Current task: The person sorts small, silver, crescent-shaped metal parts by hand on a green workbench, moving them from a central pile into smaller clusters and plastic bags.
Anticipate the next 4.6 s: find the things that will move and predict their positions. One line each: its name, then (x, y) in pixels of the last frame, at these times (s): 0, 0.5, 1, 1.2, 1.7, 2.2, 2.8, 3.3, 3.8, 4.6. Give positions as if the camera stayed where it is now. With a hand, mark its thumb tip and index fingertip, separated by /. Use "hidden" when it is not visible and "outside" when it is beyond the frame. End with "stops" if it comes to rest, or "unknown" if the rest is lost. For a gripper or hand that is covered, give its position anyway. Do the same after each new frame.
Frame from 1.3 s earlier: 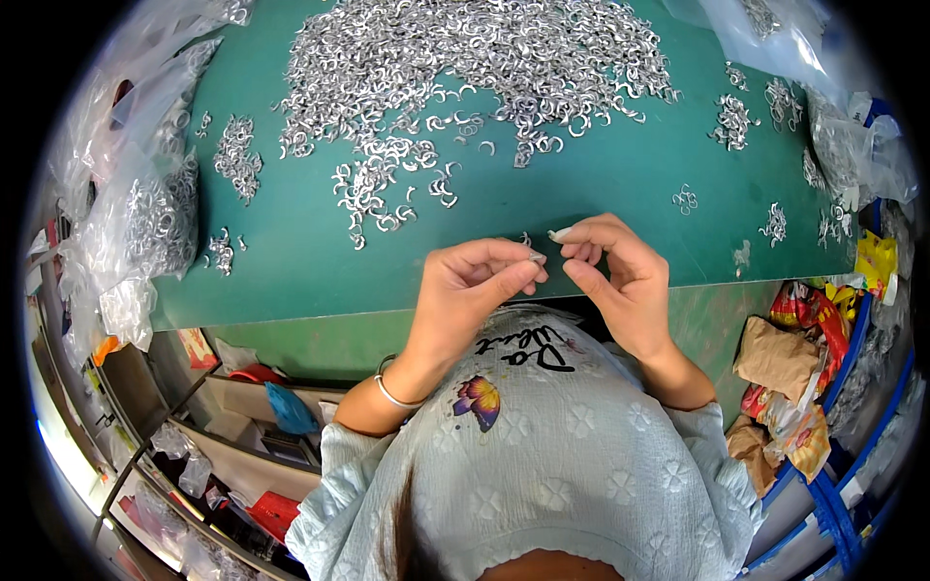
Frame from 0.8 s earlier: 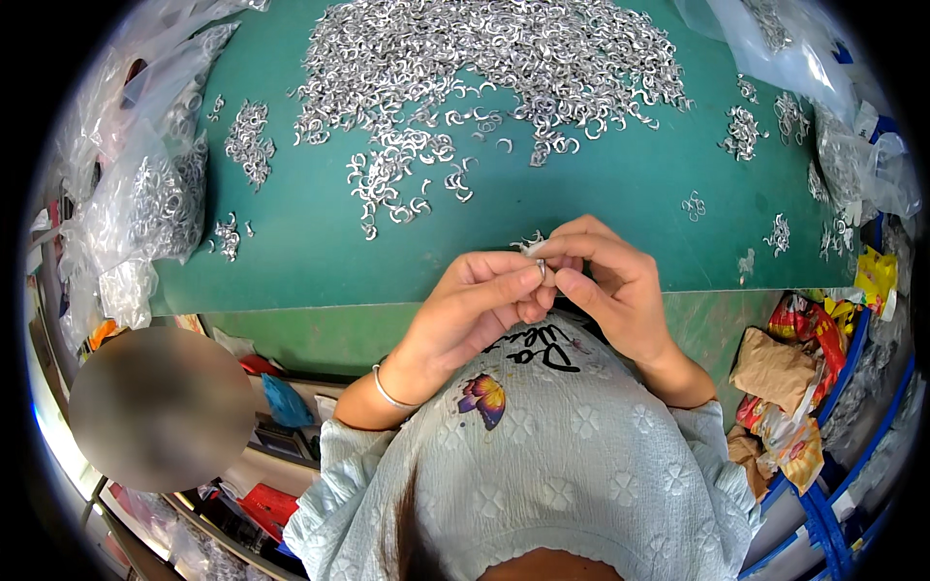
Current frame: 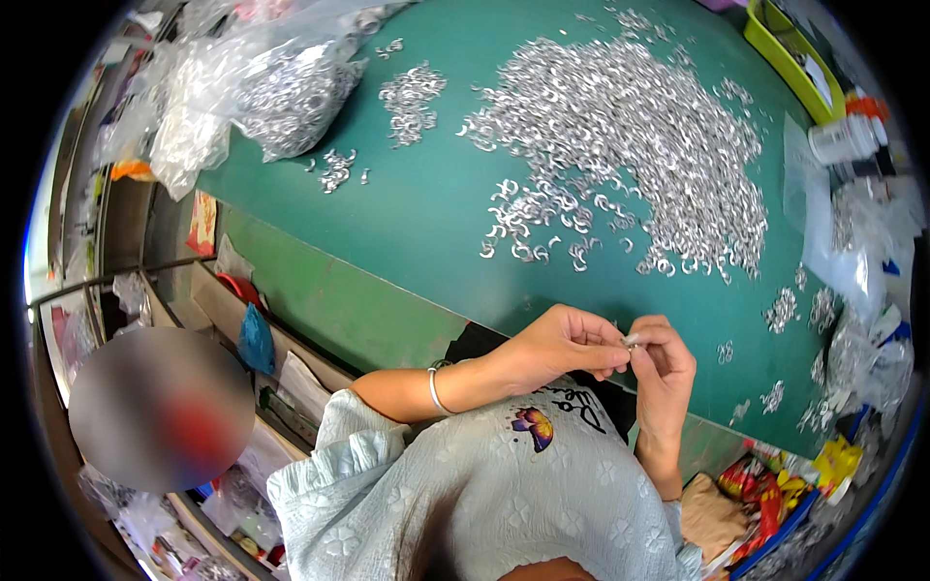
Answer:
silver crescent-shaped metal part: (629, 346) (607, 317) (576, 278) (567, 272) (479, 198) (407, 145) hidden hidden hidden hidden
silver crescent-shaped metal part: hidden hidden hidden hidden (575, 262) (555, 257) (536, 275) (543, 284) (588, 261) hidden
left hand: (617, 354)/(626, 358) (588, 327)/(597, 327) (562, 293)/(573, 284) (554, 287)/(561, 274) (451, 199)/(442, 181) (399, 155)/(396, 146) (475, 227)/(473, 203) (523, 295)/(522, 267) (570, 272)/(582, 252) (708, 40)/(707, 26)
right hand: (625, 352)/(628, 339) (598, 330)/(601, 309) (574, 292)/(572, 271) (567, 282)/(563, 263) (572, 272)/(570, 256) (555, 269)/(550, 252) (533, 283)/(531, 265) (541, 292)/(537, 272) (582, 275)/(584, 258) (667, 253)/(668, 231)

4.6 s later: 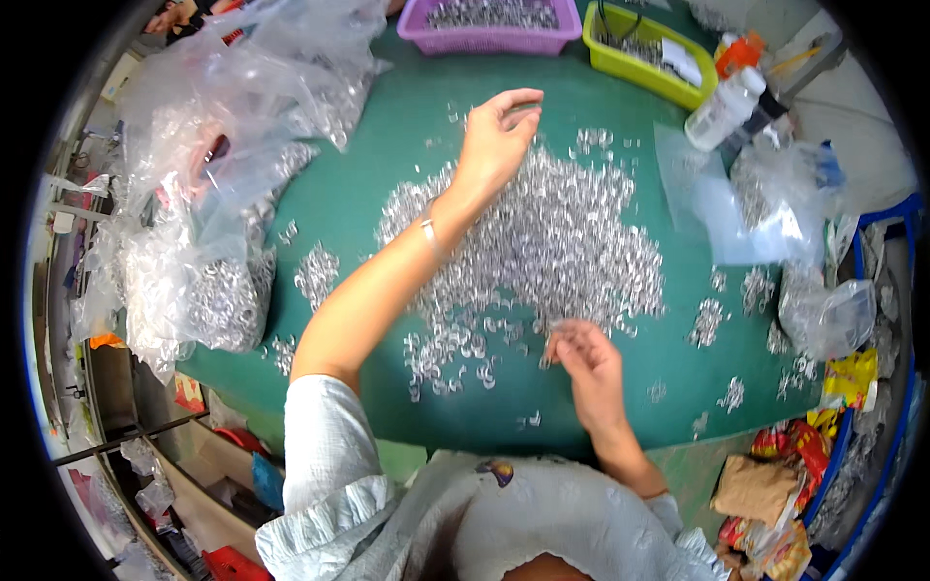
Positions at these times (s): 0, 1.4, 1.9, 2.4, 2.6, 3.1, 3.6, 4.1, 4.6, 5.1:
left hand: (536, 113)/(535, 93) (514, 399)/(524, 381) (501, 407)/(506, 399) (514, 431)/(521, 410) (522, 435)/(531, 416) (493, 426)/(500, 415) (520, 436)/(518, 402) (517, 428)/(526, 415) (515, 425)/(522, 410) (521, 383)/(523, 371)
right hand: (558, 342)/(554, 322) (539, 341)/(537, 329) (558, 373)/(555, 357) (545, 429)/(544, 414) (556, 411)/(559, 393) (522, 427)/(527, 387) (536, 454)/(540, 412) (537, 451)/(542, 406) (566, 421)/(572, 389) (562, 399)/(567, 394)

